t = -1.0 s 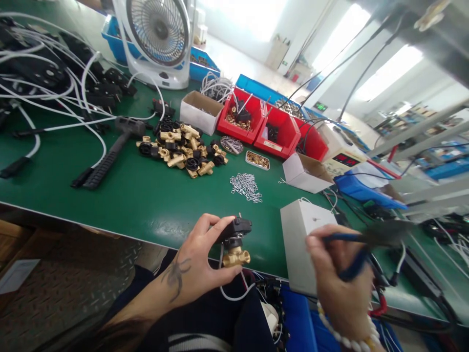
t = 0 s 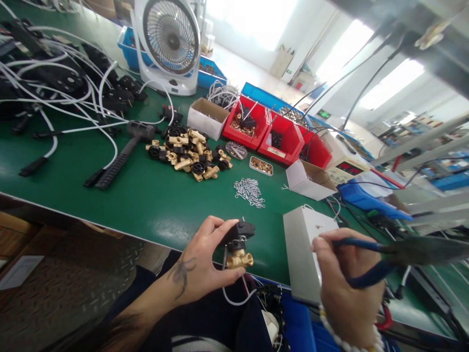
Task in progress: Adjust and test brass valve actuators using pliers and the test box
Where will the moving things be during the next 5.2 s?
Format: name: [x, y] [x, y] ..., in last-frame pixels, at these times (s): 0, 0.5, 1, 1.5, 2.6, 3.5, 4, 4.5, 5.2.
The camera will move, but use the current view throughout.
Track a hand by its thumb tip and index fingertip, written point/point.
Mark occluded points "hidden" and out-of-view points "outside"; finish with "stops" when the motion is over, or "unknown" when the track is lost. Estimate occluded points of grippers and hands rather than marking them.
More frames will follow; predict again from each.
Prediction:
brass valve with black actuator and white cable: [237, 244] [236, 245] [238, 245] [240, 244] [243, 267] hidden hidden hidden [249, 251]
blue-handled pliers: [385, 256] [268, 251] [368, 244] [258, 253] [233, 275] [286, 221] [302, 223] [331, 269] [276, 268]
right hand: [312, 239]/[314, 237] [286, 257]/[279, 252] [308, 239]/[307, 235] [269, 258]/[264, 259] [246, 257]/[234, 253] [298, 234]/[302, 224] [307, 235]/[312, 226] [310, 280]/[311, 257] [301, 266]/[289, 260]

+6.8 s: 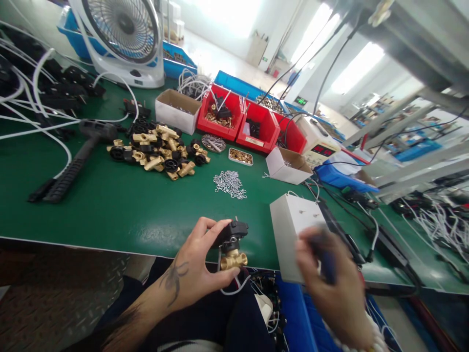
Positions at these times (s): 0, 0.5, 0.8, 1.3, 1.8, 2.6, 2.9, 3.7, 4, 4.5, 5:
blue-handled pliers: [324, 250] [283, 247] [262, 248] [229, 256] [278, 244] [349, 248] [345, 253] [263, 253] [262, 251] [250, 267] [258, 261]
left hand: [232, 263]/[233, 223] [232, 263]/[234, 223] [233, 265]/[233, 224] [238, 267]/[241, 225] [236, 264]/[233, 234] [235, 263]/[226, 247] stops
right hand: [302, 243]/[297, 236] [287, 247]/[278, 245] [273, 250]/[265, 248] [247, 247]/[235, 246] [273, 239]/[267, 235] [297, 241]/[291, 236] [295, 242]/[287, 237] [288, 251]/[277, 250] [289, 248]/[279, 246] [243, 268]/[231, 241] [258, 256]/[249, 236]

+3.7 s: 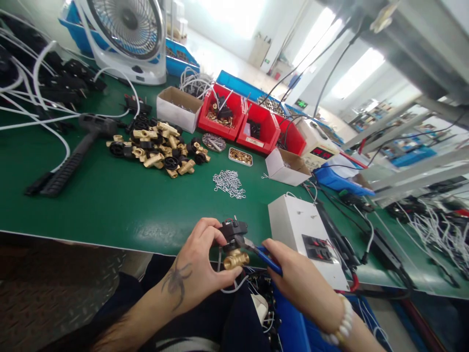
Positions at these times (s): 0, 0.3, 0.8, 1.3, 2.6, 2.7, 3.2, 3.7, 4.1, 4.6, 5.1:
blue-handled pliers: [261, 253] [260, 251] [247, 266] [256, 261] [258, 250] [311, 256] [259, 248] [327, 254] [266, 249] [273, 249] [257, 266]
right hand: [286, 251]/[275, 250] [287, 249]/[277, 246] [240, 268]/[229, 241] [256, 256]/[247, 236] [282, 252]/[269, 250] [291, 245]/[281, 241] [286, 247]/[274, 247] [290, 243]/[282, 239] [290, 249]/[279, 247] [268, 253]/[255, 242] [241, 270]/[231, 244]

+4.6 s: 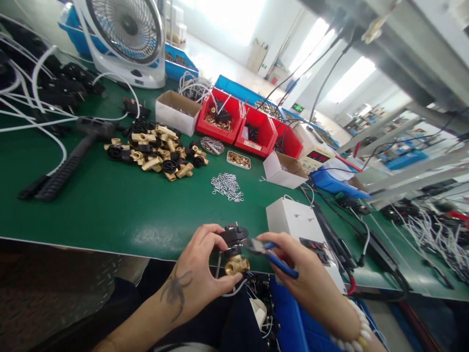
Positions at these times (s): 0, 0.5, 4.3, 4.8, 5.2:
blue-handled pliers: [270, 252] [254, 269] hidden hidden hidden
right hand: [265, 257]/[253, 246] [239, 274]/[229, 247] unknown

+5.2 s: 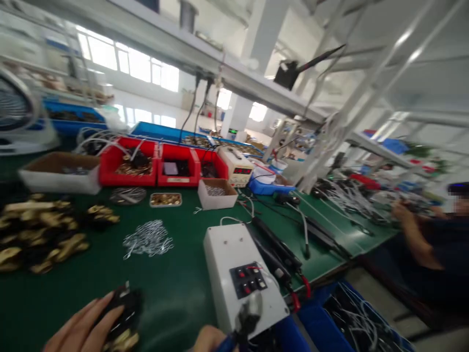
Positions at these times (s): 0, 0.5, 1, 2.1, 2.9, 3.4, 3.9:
brass valve with black actuator and white cable: hidden [123, 334] [106, 339] [101, 342] [103, 341] [104, 338] [101, 337]
blue-handled pliers: hidden [197, 329] [197, 310] [151, 322] [195, 283] [146, 318] [167, 308]

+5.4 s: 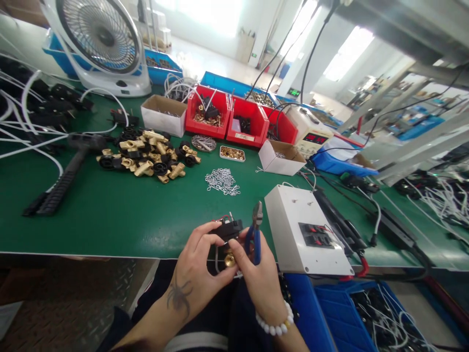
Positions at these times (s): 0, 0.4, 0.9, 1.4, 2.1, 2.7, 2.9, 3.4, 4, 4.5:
blue-handled pliers: [255, 233] [250, 243] [293, 239] [239, 248] [238, 252] [248, 243] [285, 232] [267, 246] [248, 241] [293, 239]
left hand: [227, 255]/[223, 247] [224, 255]/[216, 246] [222, 254]/[211, 243] [223, 255]/[214, 246] [229, 255]/[220, 245] [223, 253]/[214, 241] stops
right hand: [235, 238]/[238, 238] [261, 247]/[257, 242] [273, 231]/[265, 227] [266, 242]/[251, 242] [234, 256]/[220, 239] [260, 243]/[254, 238] [262, 245]/[262, 227] [262, 251]/[259, 244] [267, 238]/[256, 237] [279, 231]/[268, 228]

